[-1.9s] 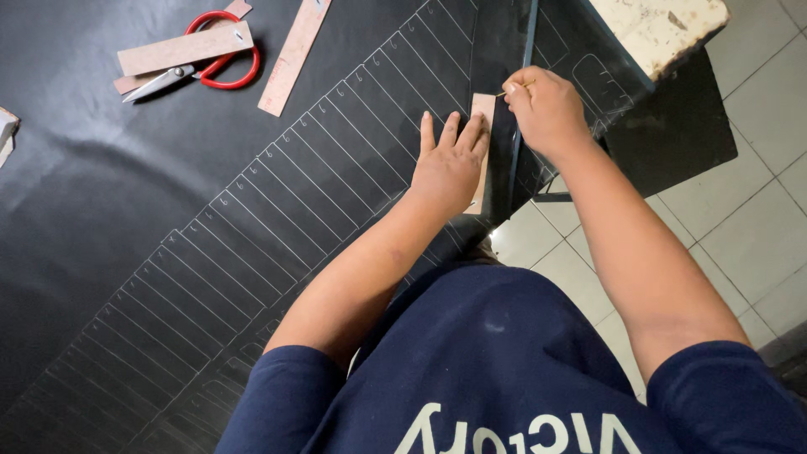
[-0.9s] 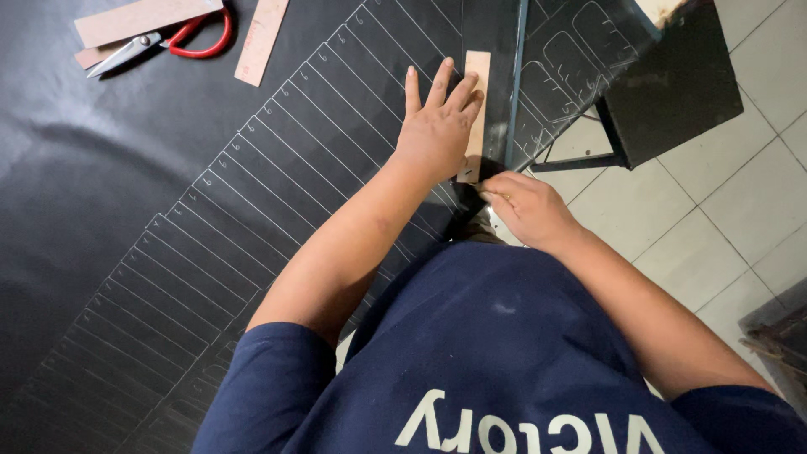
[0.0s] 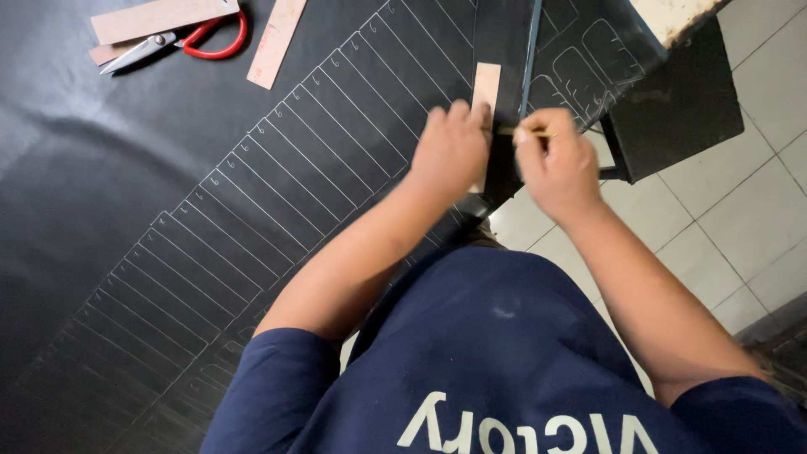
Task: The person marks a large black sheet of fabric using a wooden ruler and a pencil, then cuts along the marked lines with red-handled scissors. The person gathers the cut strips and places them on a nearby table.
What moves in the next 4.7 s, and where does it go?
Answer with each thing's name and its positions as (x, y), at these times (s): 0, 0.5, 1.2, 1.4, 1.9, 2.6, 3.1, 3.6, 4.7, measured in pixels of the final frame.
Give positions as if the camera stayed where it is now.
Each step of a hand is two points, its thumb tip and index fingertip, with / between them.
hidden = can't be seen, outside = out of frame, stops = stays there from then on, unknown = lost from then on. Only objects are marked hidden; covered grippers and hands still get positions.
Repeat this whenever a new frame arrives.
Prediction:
pink rectangular ruler template: (483, 126) (481, 117) (480, 121) (479, 124) (489, 101) outside stops
thin yellow marking pencil: (527, 132) (479, 145) (519, 54) (520, 44) (524, 19) outside outside outside outside
left hand: (477, 147)/(479, 126) (488, 203)/(499, 177) (480, 169)/(479, 152) (469, 168)/(481, 130) (467, 162)/(473, 118) (470, 135)/(476, 115) (450, 45)/(462, 20) (480, 34)/outside (476, 26)/outside
right hand: (523, 133)/(530, 125) (470, 153)/(470, 151) (522, 66)/(514, 57) (492, 99)/(502, 68) (504, 40)/(513, 32) outside outside outside outside

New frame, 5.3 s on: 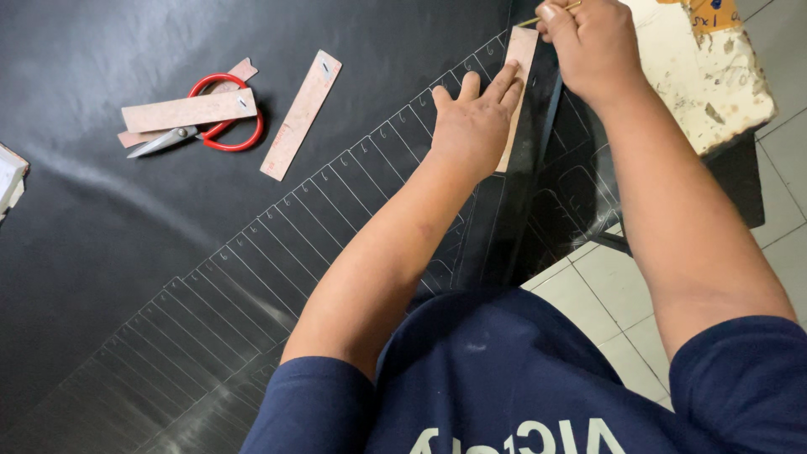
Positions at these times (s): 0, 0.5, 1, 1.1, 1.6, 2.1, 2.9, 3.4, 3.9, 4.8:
pink rectangular ruler template: (514, 98) (512, 99) (513, 100) (512, 100) (511, 93) (512, 95) (513, 93) (511, 99) (499, 87) (345, 172)
thin yellow marking pencil: (549, 14) (540, 85) (521, 181) (516, 181) (539, 149) (496, 150) (521, 21) (522, 165) (444, 144) (306, 106)
left hand: (481, 132)/(515, 77) (485, 148)/(517, 81) (484, 157)/(510, 93) (484, 154)/(511, 93) (489, 159)/(502, 134) (530, 193)/(527, 181) (517, 164)/(504, 126) (473, 418)/(462, 390) outside (232, 141)/(204, 144)
right hand: (551, 6)/(545, 16) (545, 78)/(546, 82) (524, 181)/(524, 175) (518, 182)/(518, 175) (546, 149)/(542, 146) (491, 153)/(491, 152) (541, 16)/(537, 21) (494, 180)/(521, 139) (502, 150)/(530, 112) (336, 110)/(317, 78)

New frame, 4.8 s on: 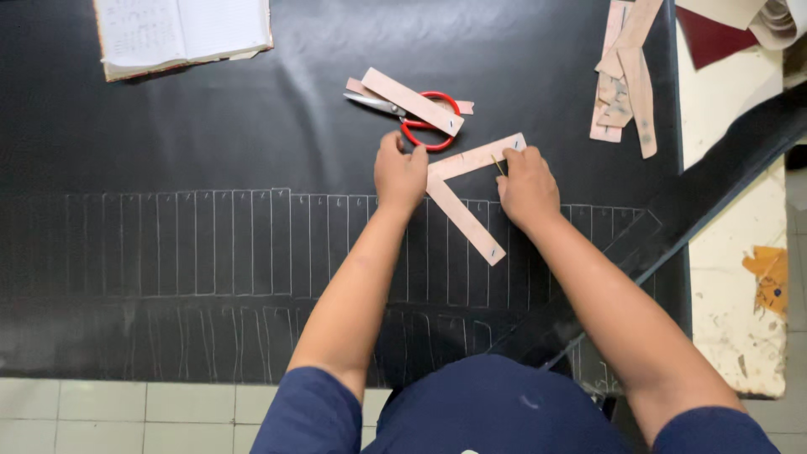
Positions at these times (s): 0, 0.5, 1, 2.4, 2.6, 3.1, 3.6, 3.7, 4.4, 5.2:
red-handled scissors: (403, 115) (389, 110) (444, 241) (498, 325) (501, 326) (504, 325) (530, 320) (549, 314) (755, 317) (733, 270)
thin yellow marking pencil: (498, 165) (504, 178) (540, 175) (670, 277) (627, 311) (623, 313) (580, 202) stops
black fabric strip with traced outlines: (605, 271) (605, 271) (605, 271) (605, 271) (605, 271) (605, 271) (605, 271) (605, 271) (593, 294) (597, 297)
left hand: (423, 146)/(401, 134) (400, 119)/(385, 119) (461, 263)/(454, 251) (506, 347)/(498, 328) (508, 347)/(500, 331) (509, 347)/(500, 328) (531, 340)/(530, 316) (553, 332)/(551, 312) (685, 268)/(682, 260) (694, 270)/(691, 270)
right hand: (498, 180)/(505, 154) (512, 198)/(517, 178) (545, 204)/(546, 192) (645, 278)/(648, 275) (608, 312)/(607, 306) (605, 315)/(602, 310) (593, 247)/(594, 227) (607, 297)/(598, 277) (754, 326)/(732, 328) (732, 282)/(736, 297)

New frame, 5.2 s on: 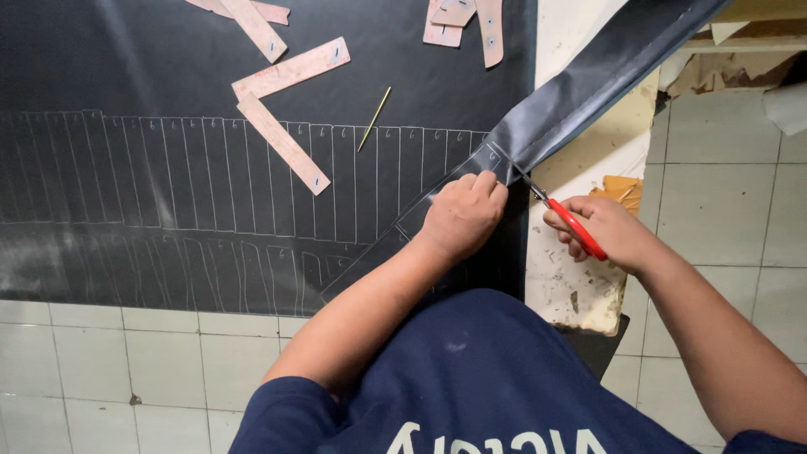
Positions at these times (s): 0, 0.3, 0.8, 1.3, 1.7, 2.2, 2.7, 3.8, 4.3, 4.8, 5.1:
pink rectangular ruler template: (284, 148) (284, 148) (284, 148) (284, 148) (284, 148) (284, 148) (284, 148) (284, 148) (301, 149) (296, 171) (303, 167)
long pink rectangular template: (291, 71) (291, 71) (291, 71) (291, 71) (291, 71) (291, 71) (291, 71) (291, 71) (298, 76) (292, 133) (311, 149)
wide pink rectangular template: (252, 24) (252, 24) (252, 24) (252, 24) (252, 24) (252, 24) (252, 24) (252, 24) (252, 24) (252, 24) outside
pink fork-ended template: (237, 9) (237, 9) (237, 9) (237, 9) (237, 9) (237, 9) (237, 9) (237, 9) (237, 9) (237, 9) outside
red-handled scissors: (550, 203) (553, 205) (541, 193) (590, 141) (717, 50) (587, 167) (530, 166) (512, 166) stops
thin yellow marking pencil: (375, 120) (375, 120) (375, 120) (427, 134) (417, 130) (394, 123) (404, 148) (359, 165) (345, 206) (313, 147) (293, 111)
black fabric strip with traced outlines: (419, 230) (415, 230) (420, 233) (443, 229) (443, 229) (443, 229) (430, 232) (394, 223) stops
long black fabric offcut: hidden hidden (609, 77) (609, 77) (659, 44) (763, 41) hidden hidden hidden hidden hidden
left hand: (497, 203)/(493, 202) (495, 204)/(489, 205) (508, 217)/(500, 216) (452, 183)/(456, 153) (418, 179)/(425, 150) (397, 156)/(397, 137) (388, 255)/(378, 230) (272, 196)/(252, 168) (267, 133)/(246, 88) (268, 184)/(247, 160) (282, 193)/(258, 167)
right hand: (551, 216)/(558, 232) (555, 225)/(561, 234) (540, 209)/(544, 215) (586, 161)/(593, 168) (734, 10)/(703, 41) (572, 180)/(584, 173) (527, 201)/(552, 181) (374, 172)/(368, 166) (352, 216)/(354, 210) (271, 117)/(266, 92) (225, 57)/outside

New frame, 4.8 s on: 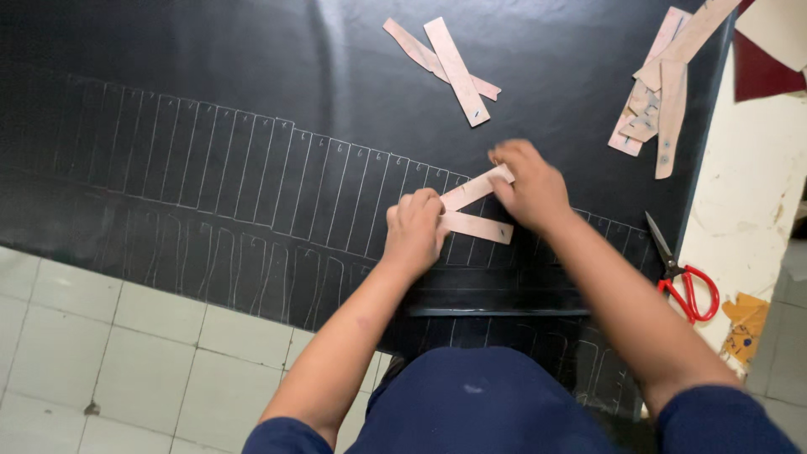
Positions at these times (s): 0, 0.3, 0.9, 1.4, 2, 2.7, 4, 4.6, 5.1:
pink rectangular ruler template: (467, 224) (468, 221) (410, 232) (446, 237) (414, 246) (457, 237) (441, 258) (405, 270) hidden
long pink rectangular template: (472, 190) (481, 208) hidden hidden hidden hidden hidden hidden hidden
wide pink rectangular template: (456, 72) (455, 70) (449, 65) (446, 250) (418, 265) (460, 249) hidden hidden hidden
pink fork-ended template: (441, 66) (434, 64) (429, 63) (407, 242) (389, 250) (429, 215) hidden hidden hidden
thin yellow marking pencil: (504, 210) (495, 175) (478, 105) (573, 104) (692, 103) hidden (693, 72) (422, 279) hidden
curved tan template: (670, 119) (670, 119) (670, 119) (670, 119) (660, 122) (449, 271) (431, 279) hidden hidden
long notched and slotted pink templates: (663, 61) (663, 61) (663, 61) (663, 61) (663, 61) (663, 61) (677, 51) (394, 264) (167, 323)
left hand: (446, 231)/(442, 207) (452, 241)/(442, 213) (435, 251)/(428, 239) (456, 262)/(462, 251) (435, 281)/(439, 264) (477, 269)/(482, 258) (455, 281)/(460, 270) (415, 292)/(428, 275) (163, 351)/(182, 332)
right hand: (489, 178)/(493, 157) (456, 119)/(483, 73) (472, 121)/(487, 99) (492, 275)/(488, 254) (641, 115)/(678, 105) (500, 226)/(498, 219) (640, 65)/(663, 65) (427, 303)/(426, 289) (313, 235)/(316, 226)

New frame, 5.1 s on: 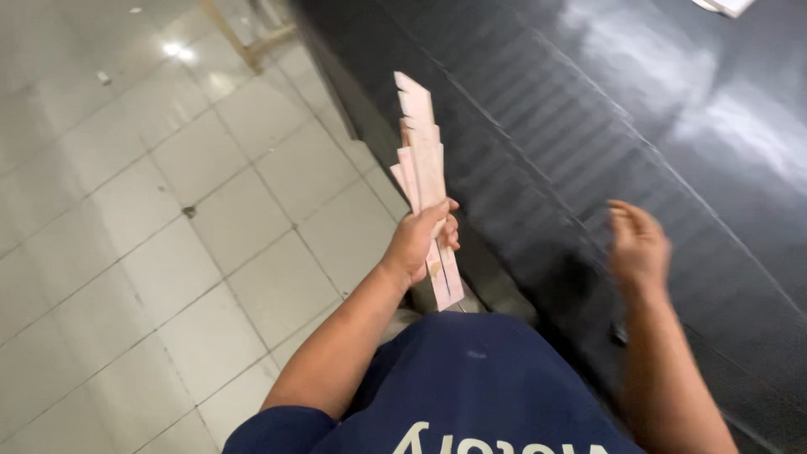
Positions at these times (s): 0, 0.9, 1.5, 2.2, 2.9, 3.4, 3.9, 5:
long notched and slotted pink templates: (426, 189) (280, 36) outside outside outside outside hidden hidden
left hand: (445, 206)/(456, 204) (281, 38)/(288, 43) outside outside outside outside outside (371, 3)/(382, 1)

